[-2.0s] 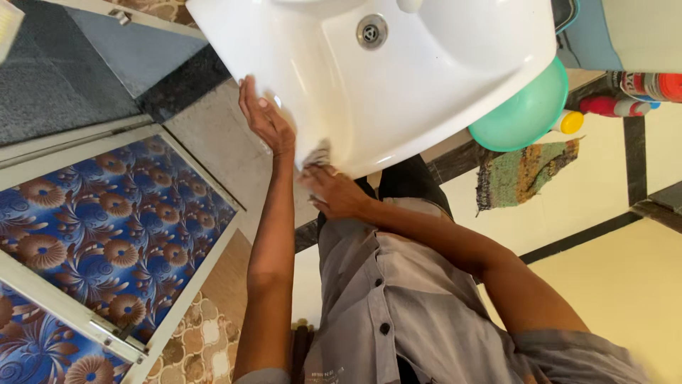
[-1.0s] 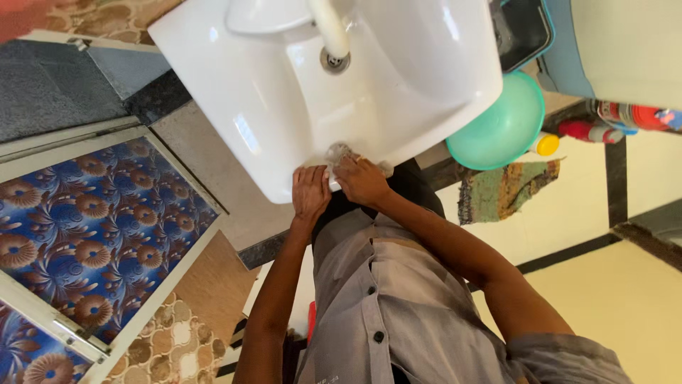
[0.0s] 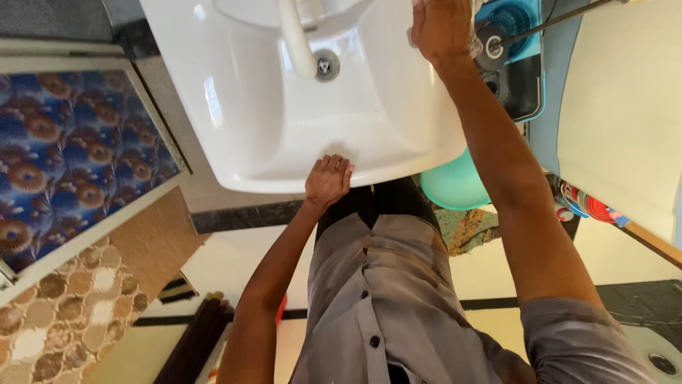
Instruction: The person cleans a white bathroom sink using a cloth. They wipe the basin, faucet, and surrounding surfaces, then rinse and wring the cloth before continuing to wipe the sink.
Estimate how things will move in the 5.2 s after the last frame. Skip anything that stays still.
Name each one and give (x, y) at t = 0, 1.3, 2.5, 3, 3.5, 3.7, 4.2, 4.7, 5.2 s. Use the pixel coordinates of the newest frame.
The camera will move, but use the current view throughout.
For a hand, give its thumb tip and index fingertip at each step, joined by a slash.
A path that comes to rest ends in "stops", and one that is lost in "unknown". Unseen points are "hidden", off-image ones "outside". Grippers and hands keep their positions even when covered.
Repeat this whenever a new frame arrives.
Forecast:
grey-beige cleaning cloth: (472, 41) (370, 87) (412, 116) (407, 113) (400, 108) (407, 124) (432, 146) (388, 183) (372, 181)
left hand: (350, 165)/(345, 163) (349, 165)/(341, 168) (348, 164)/(340, 167) (345, 162)/(341, 162) (374, 116)/(374, 97) (363, 119)/(374, 108) (411, 130)/(400, 111) (384, 175)/(384, 169) (368, 169)/(367, 162)
right hand: (416, 18)/outside (374, 113)/(377, 103) (385, 140)/(386, 132) unknown

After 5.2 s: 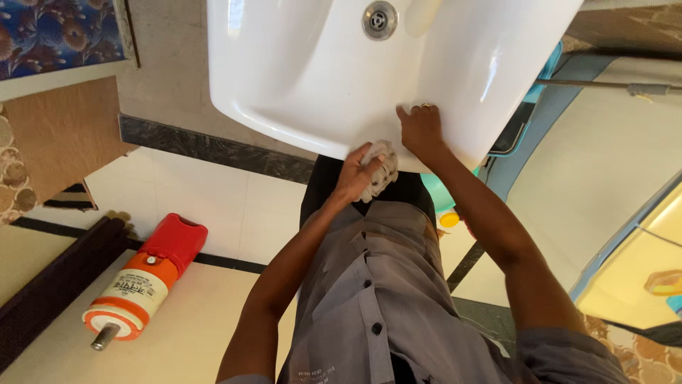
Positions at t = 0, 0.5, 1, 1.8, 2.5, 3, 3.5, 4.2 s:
grey-beige cleaning cloth: (379, 171) (331, 158) (322, 166) (320, 160) (404, 78) (396, 147) (429, 89) (320, 124)
left hand: (380, 157)/(381, 149) (319, 137)/(326, 126) (309, 146)/(316, 131) (311, 141)/(319, 128) (348, 116)/(349, 104) (342, 136)/(344, 128) (328, 120)/(331, 115) (294, 88)/(295, 77)
right hand: (411, 126)/(400, 109) (499, 199)/(528, 184) (420, 143)/(411, 118) (450, 164)/(439, 156) (404, 89)/(402, 55) (408, 154)/(399, 147) (445, 90)/(438, 61) (334, 140)/(314, 120)

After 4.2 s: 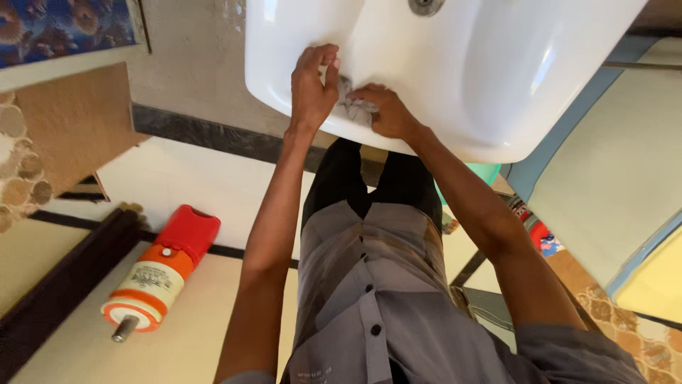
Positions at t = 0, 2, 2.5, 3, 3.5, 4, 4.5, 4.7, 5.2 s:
grey-beige cleaning cloth: (355, 105) hidden (495, 163) (459, 94) (516, 76) (591, 53) outside (556, 77) outside
left hand: (334, 63)/(335, 51) (363, 107)/(364, 97) (399, 150)/(391, 133) (401, 146)/(392, 129) (401, 142)/(388, 125) (401, 137)/(389, 122) (401, 138)/(390, 126) (404, 137)/(393, 126) (430, 118)/(429, 105)

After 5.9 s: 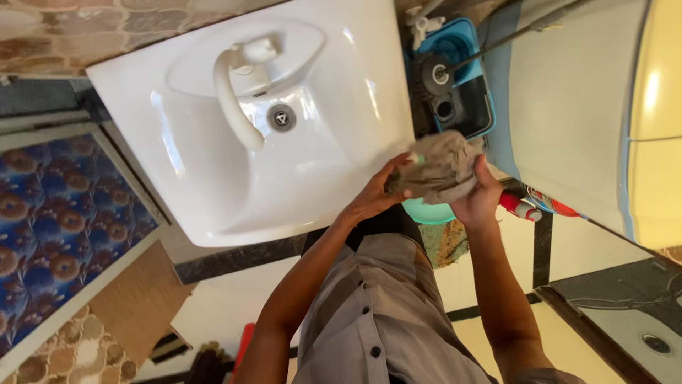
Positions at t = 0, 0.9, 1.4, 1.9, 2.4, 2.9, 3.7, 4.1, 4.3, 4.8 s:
grey-beige cleaning cloth: (439, 167) (459, 147) (466, 176) (379, 105) (411, 125) (516, 124) (351, 13) (375, 44) (388, 133) (334, 46)
left hand: (409, 192)/(406, 162) (479, 206)/(485, 173) (447, 213)/(463, 184) (364, 175)/(354, 154) (385, 149)/(360, 109) (396, 144)/(388, 125) (350, 163)/(348, 152) (344, 173)/(341, 162) (347, 184)/(346, 175) (341, 142)/(327, 126)
right hand: (484, 159)/(453, 145) (473, 195)/(489, 191) (405, 187)/(412, 178) (369, 92)/(372, 82) (395, 118)/(398, 106) (415, 134)/(409, 118) (346, 23)/outside (364, 93)/(369, 57) (372, 185)/(372, 159) (344, 10)/outside

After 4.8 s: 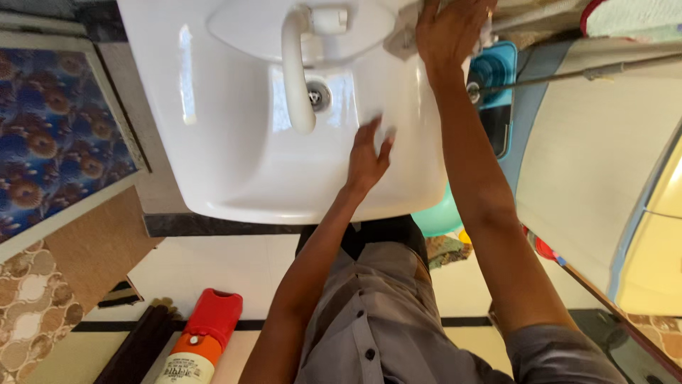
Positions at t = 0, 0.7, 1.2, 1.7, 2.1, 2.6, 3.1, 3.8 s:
grey-beige cleaning cloth: (407, 34) (432, 91) (399, 137) (389, 69) (405, 161) (407, 165) (408, 170) (445, 9)
left hand: (390, 140)/(379, 120) (400, 170)/(390, 145) (365, 156)/(359, 141) (356, 159)/(349, 145) (378, 159)/(371, 141) (391, 199)/(385, 176) (384, 205)/(380, 204) (386, 201)/(382, 201)
right hand: outside (400, 122)/(409, 91) (383, 175)/(386, 148) (362, 107)/(364, 80) (387, 186)/(384, 160) unknown

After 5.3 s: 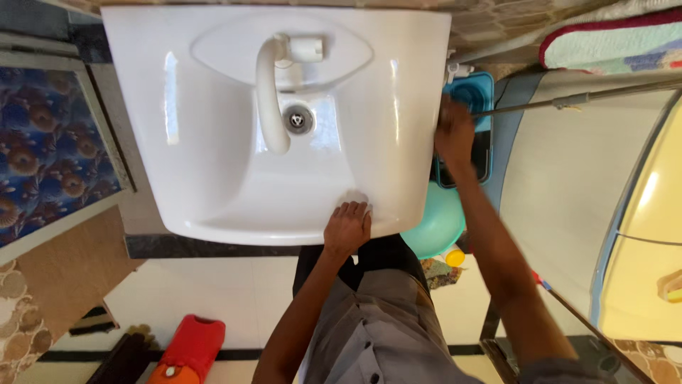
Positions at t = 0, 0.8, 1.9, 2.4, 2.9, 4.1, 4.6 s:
grey-beige cleaning cloth: hidden (422, 155) (421, 184) (445, 79) (446, 89) (421, 99) (409, 107)
right hand: (444, 104)/(448, 85) (415, 162)/(416, 143) (387, 206)/(374, 198) (393, 89)/(382, 81) (383, 66)/(377, 66) (366, 67)/(370, 72) (358, 76)/(361, 79)

